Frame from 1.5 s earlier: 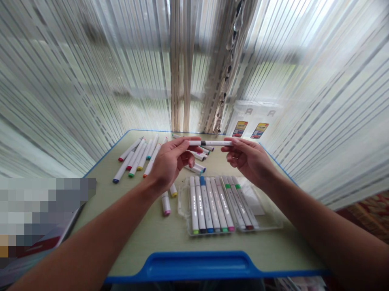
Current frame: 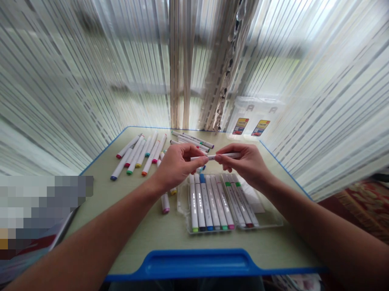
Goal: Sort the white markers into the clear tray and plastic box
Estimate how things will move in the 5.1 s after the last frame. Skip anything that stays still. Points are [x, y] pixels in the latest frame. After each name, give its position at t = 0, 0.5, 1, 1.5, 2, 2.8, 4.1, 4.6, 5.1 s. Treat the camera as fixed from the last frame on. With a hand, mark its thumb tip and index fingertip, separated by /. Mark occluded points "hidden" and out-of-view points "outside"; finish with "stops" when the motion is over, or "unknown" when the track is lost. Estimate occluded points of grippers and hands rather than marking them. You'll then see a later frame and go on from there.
white marker with dark band: [215, 157] [215, 160] [207, 146] [212, 143] [214, 144] [211, 160] [215, 148] [211, 157] [212, 161]
left hand: [213, 161]/[207, 160] [211, 160]/[212, 162] [192, 142]/[198, 145] [193, 139]/[199, 141] [197, 144]/[200, 143] [214, 162]/[212, 161] [200, 148]/[207, 145] [212, 160]/[211, 156] [213, 166]/[214, 162]
right hand: [213, 161]/[216, 158] [210, 164]/[216, 162] [223, 146]/[217, 144] [230, 137]/[224, 141] [230, 137]/[226, 141] [212, 162]/[215, 161] [229, 141]/[225, 144] [214, 157]/[217, 158] [211, 164]/[214, 163]

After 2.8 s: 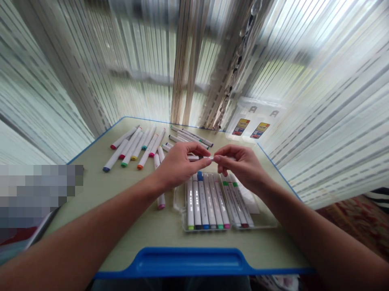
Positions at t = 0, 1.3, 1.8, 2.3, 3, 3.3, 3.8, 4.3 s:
white marker with dark band: [211, 158] [216, 146] [211, 156] [212, 160] [214, 143] [213, 142] [215, 143] [222, 147]
left hand: [214, 160]/[212, 159] [201, 145]/[208, 142] [212, 158]/[211, 154] [213, 164]/[214, 161] [200, 138]/[202, 142] [198, 140]/[203, 138] [204, 144]/[206, 139] [214, 156]/[215, 147]
right hand: [213, 160]/[215, 159] [230, 140]/[226, 143] [215, 155]/[217, 156] [211, 162]/[214, 161] [229, 139]/[223, 141] [232, 139]/[225, 140] [232, 139]/[226, 140] [231, 139]/[226, 143]

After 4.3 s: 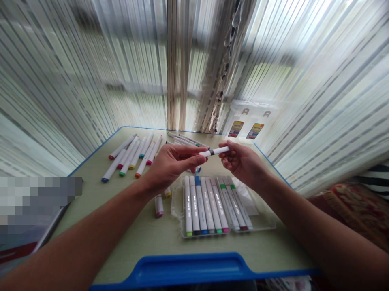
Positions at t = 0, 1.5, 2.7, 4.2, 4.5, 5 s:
white marker with dark band: [216, 151] [206, 147] [210, 161] [209, 147] [209, 150] [208, 160]
left hand: [208, 160]/[209, 151] [190, 145]/[196, 144] [209, 163]/[207, 163] [191, 146]/[199, 142] [193, 148]/[197, 147] [210, 163]/[206, 161]
right hand: [225, 142]/[221, 146] [222, 144]/[216, 146] [207, 164]/[211, 162] [226, 138]/[218, 143] [222, 143]/[215, 147] [207, 165]/[209, 162]

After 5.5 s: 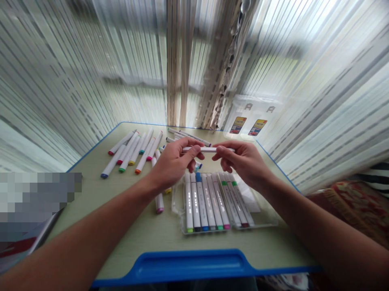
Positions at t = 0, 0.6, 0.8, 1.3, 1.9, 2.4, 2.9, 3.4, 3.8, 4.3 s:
white marker with dark band: [208, 150] [207, 143] [207, 144] [208, 153] [212, 152] [213, 147] [212, 148] [209, 153] [212, 159] [208, 154]
left hand: [203, 148]/[205, 148] [186, 139]/[197, 141] [187, 141]/[196, 142] [208, 155]/[207, 154] [205, 151]/[207, 150] [200, 149]/[206, 144] [201, 150]/[206, 149] [205, 154]/[203, 153] [213, 164]/[206, 163] [206, 154]/[205, 156]
right hand: [216, 150]/[212, 150] [228, 139]/[218, 141] [227, 138]/[220, 142] [215, 151]/[215, 153] [216, 150]/[217, 154] [224, 137]/[222, 145] [223, 138]/[222, 147] [217, 148]/[214, 153] [209, 164]/[210, 160] [211, 156]/[210, 156]

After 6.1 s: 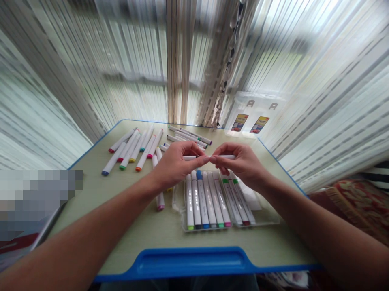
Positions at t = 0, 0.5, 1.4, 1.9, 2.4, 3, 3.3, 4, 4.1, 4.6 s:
white marker with dark band: [209, 158] [205, 143] [212, 142] [210, 154] [211, 155] [212, 143] [212, 141] [208, 147] [209, 148] [211, 158]
left hand: [215, 159]/[205, 161] [200, 140]/[201, 142] [198, 143]/[201, 143] [211, 156]/[209, 160] [214, 157]/[211, 164] [198, 139]/[200, 146] [196, 142]/[202, 139] [203, 147]/[201, 147] [204, 149]/[201, 149] [215, 160]/[210, 161]
right hand: [210, 162]/[214, 160] [222, 141]/[215, 142] [227, 134]/[221, 142] [214, 153]/[212, 156] [212, 157]/[210, 157] [228, 135]/[218, 140] [230, 133]/[223, 138] [221, 142]/[220, 147] [220, 144]/[220, 149] [211, 162]/[216, 160]

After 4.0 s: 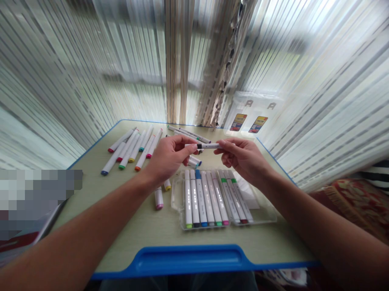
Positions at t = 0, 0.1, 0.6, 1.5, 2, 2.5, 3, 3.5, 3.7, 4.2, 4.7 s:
white marker with dark band: [207, 146] [207, 148] [209, 158] [208, 145] [205, 149] [207, 150] [210, 157] [209, 146] [211, 142] [207, 154] [209, 148]
left hand: [201, 147]/[200, 147] [202, 149]/[199, 149] [213, 159]/[208, 161] [202, 141]/[201, 148] [201, 140]/[202, 149] [198, 146]/[202, 151] [210, 159]/[209, 160] [190, 142]/[199, 141] [191, 141]/[198, 141] [211, 155]/[210, 157] [207, 149]/[206, 149]
right hand: [219, 141]/[218, 147] [218, 144]/[218, 148] [209, 161]/[214, 159] [226, 135]/[217, 140] [217, 144]/[215, 150] [214, 149]/[214, 152] [207, 162]/[208, 162] [222, 137]/[215, 143] [229, 132]/[219, 137] [212, 153]/[209, 154] [218, 144]/[215, 148]

